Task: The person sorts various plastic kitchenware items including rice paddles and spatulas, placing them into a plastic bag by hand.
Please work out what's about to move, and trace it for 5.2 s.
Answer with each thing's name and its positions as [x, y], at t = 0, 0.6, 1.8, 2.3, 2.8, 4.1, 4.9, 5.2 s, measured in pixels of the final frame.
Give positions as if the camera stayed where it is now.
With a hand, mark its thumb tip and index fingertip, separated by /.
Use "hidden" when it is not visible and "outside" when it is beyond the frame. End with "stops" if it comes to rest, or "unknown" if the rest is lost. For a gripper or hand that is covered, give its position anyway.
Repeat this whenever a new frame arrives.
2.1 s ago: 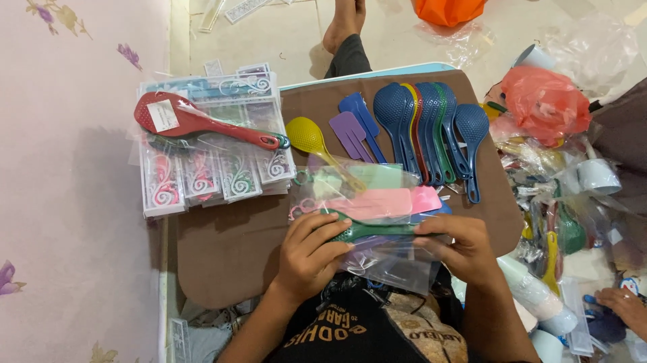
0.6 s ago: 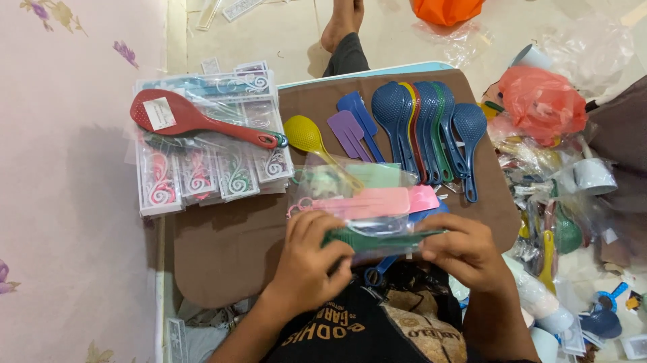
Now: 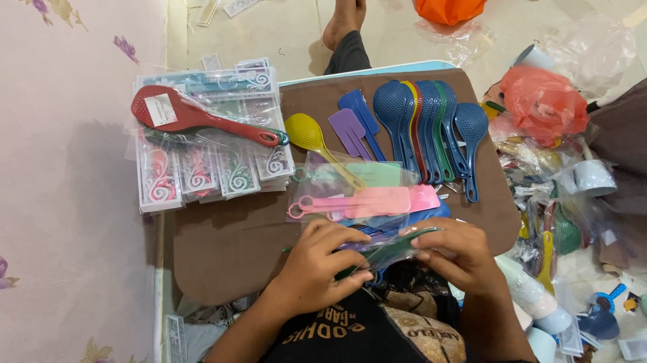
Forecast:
green rice paddle in clear bag: [382, 249] [370, 227] [345, 201] [325, 195] [319, 190] [331, 156] [332, 160] [353, 165]
left hand: [367, 277]/[362, 267] [364, 250]/[344, 216] [369, 232]/[357, 233] [334, 198]/[345, 179] [342, 187]/[342, 170] [355, 212]/[356, 191] [351, 200]/[353, 196] [364, 204]/[365, 198]
right hand: [417, 257]/[414, 248] [427, 234]/[449, 221] [419, 195]/[443, 192] [393, 197]/[417, 186] [391, 199]/[394, 194] [376, 197]/[359, 189] [366, 228]/[370, 201] [375, 210]/[376, 202]

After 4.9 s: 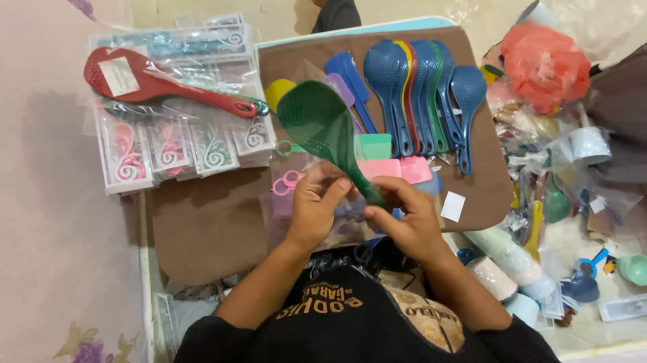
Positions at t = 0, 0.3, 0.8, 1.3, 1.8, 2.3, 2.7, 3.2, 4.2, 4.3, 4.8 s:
green rice paddle in clear bag: [329, 136] [351, 142] [355, 156] [351, 173] [356, 168] [345, 178] [345, 176] [343, 174] [367, 169] [364, 166] [343, 181]
left hand: [348, 181]/[350, 176] [362, 184]/[364, 178] [340, 185]/[350, 157] [313, 184]/[328, 109] [318, 162]/[337, 124] [280, 150]/[309, 164] [311, 133]/[319, 162] [263, 151]/[307, 142] [320, 148]/[332, 155] [317, 146]/[331, 154] [306, 141]/[319, 150]
right hand: [364, 211]/[369, 182] [374, 192]/[375, 182] [368, 207]/[375, 202] [366, 225]/[373, 224] [373, 221]/[375, 219] [359, 229]/[363, 228] [351, 234]/[353, 240] [361, 228]/[366, 229] [377, 214]/[372, 219] [374, 214]/[370, 221] [348, 229]/[356, 250]

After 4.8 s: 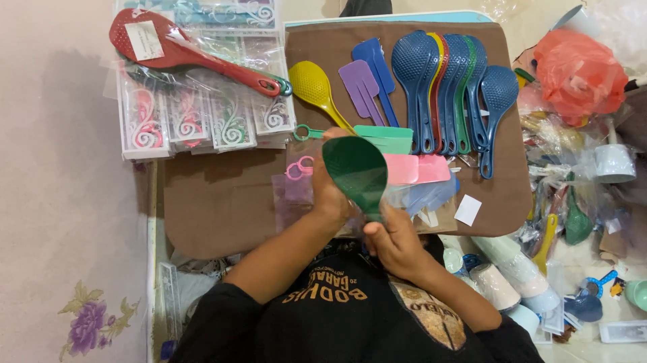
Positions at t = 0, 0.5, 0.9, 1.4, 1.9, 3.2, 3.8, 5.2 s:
green rice paddle in clear bag: [359, 175] [353, 175] [353, 145] [309, 161] [211, 45] [182, 55] stops
dark blue rice paddle: [497, 106] [497, 106] [497, 106] [497, 106] [497, 106] [497, 106] [497, 106] [517, 122]
clear plastic bag: hidden hidden hidden hidden [346, 210] [384, 229] [368, 217] [311, 145]
left hand: [326, 131]/[339, 142] [346, 138]/[385, 165] [211, 178]/[291, 105] [265, 182]/[240, 149] [168, 231]/[153, 177] [329, 201]/[322, 208] [344, 169]/[359, 173] [333, 187]/[322, 181]
right hand: [363, 223]/[366, 246] [368, 207]/[370, 252] [377, 205]/[378, 195] [401, 172]/[423, 101] [305, 54]/[289, 13] [446, 233]/[434, 155] [386, 205]/[401, 153] [530, 178]/[540, 147]

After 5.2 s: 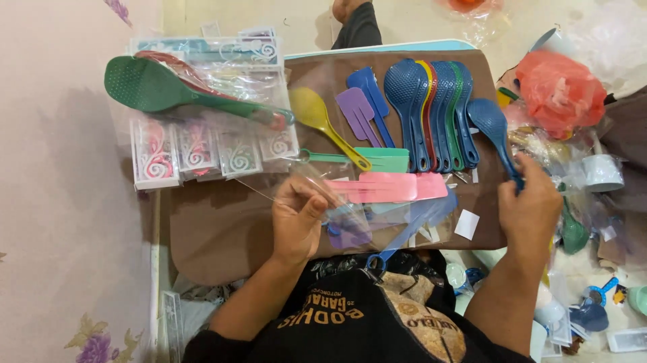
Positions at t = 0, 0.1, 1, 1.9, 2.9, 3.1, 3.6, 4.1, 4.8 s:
dark blue rice paddle: [494, 133] [508, 129] [342, 175] [379, 163] [325, 174] [317, 170] [328, 158] [293, 173] [309, 176]
clear plastic bag: [298, 166] [294, 152] [272, 173] [234, 148] [318, 167] [304, 158] [326, 155] [287, 183] [305, 184]
left hand: [321, 205]/[311, 200] [317, 201]/[307, 196] [297, 176]/[297, 186] [266, 173]/[275, 184] [345, 191]/[353, 174] [332, 192]/[340, 168] [391, 254]/[394, 199] [303, 187]/[313, 147] [292, 176]/[313, 149]
right hand: [514, 185]/[520, 155] [531, 191]/[532, 154] [333, 267]/[328, 236] [381, 218]/[386, 191] [374, 253]/[380, 221] [363, 269]/[358, 236] [383, 258]/[397, 245] [364, 246]/[370, 230] [353, 270]/[356, 267]

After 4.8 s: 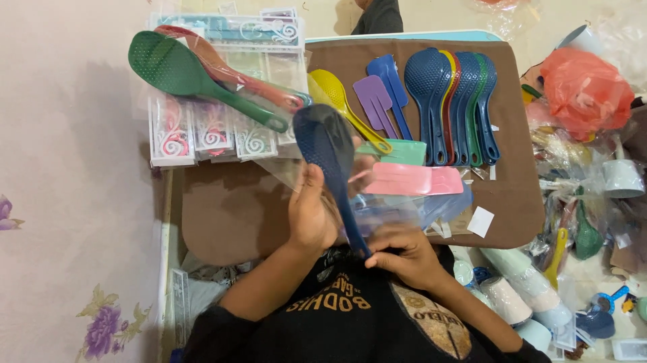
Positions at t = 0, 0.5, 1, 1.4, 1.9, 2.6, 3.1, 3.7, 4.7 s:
dark blue rice paddle: [330, 163] [323, 163] [444, 57] [391, 39] [332, 38] [196, 38] [204, 51] stops
clear plastic bag: [323, 171] [325, 175] [438, 86] [406, 78] [347, 51] [227, 68] [219, 71] stops
clear plastic bag: hidden hidden hidden hidden [355, 221] [355, 221] [355, 221] [375, 201] [354, 206]
left hand: [311, 163]/[333, 136] [313, 173]/[340, 151] [304, 170]/[279, 134] [305, 142]/[270, 96] [302, 160]/[266, 113] [281, 179]/[261, 148] [320, 217]/[317, 195] [360, 237]/[361, 196] [315, 202]/[315, 177]
right hand: [363, 263]/[366, 259] [372, 260]/[378, 212] [459, 180]/[469, 148] [445, 162]/[454, 127] [394, 80]/[393, 44] [329, 16]/[326, 22] [372, 78]/[369, 44] [401, 212]/[401, 176] [420, 221]/[423, 180]

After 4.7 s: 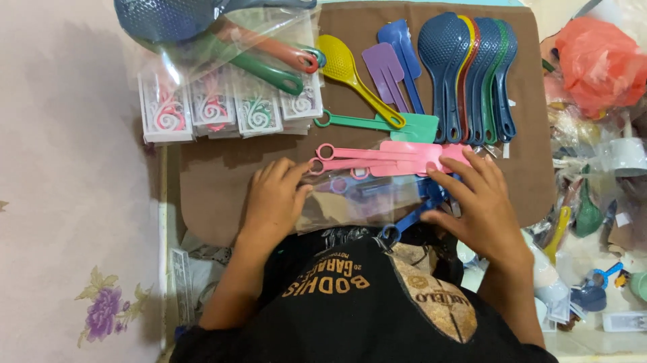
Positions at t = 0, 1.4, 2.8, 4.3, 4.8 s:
yellow rice paddle: [349, 73] [349, 73] [349, 73] [394, 283] [459, 251]
clear plastic bag: [354, 200] [279, 196] [311, 189] [324, 241] [378, 215]
bunch of pink, blue and purple spatulas: [394, 168] [368, 155] [363, 131] stops
left hand: [312, 191]/[312, 164] [227, 207]/[232, 210] [265, 173]/[266, 163] [323, 199]/[325, 183] [367, 234]/[377, 217]
right hand: [421, 213]/[426, 170] [386, 147]/[361, 137] [396, 94]/[390, 74] [360, 260]/[363, 202] [401, 209]/[403, 211]

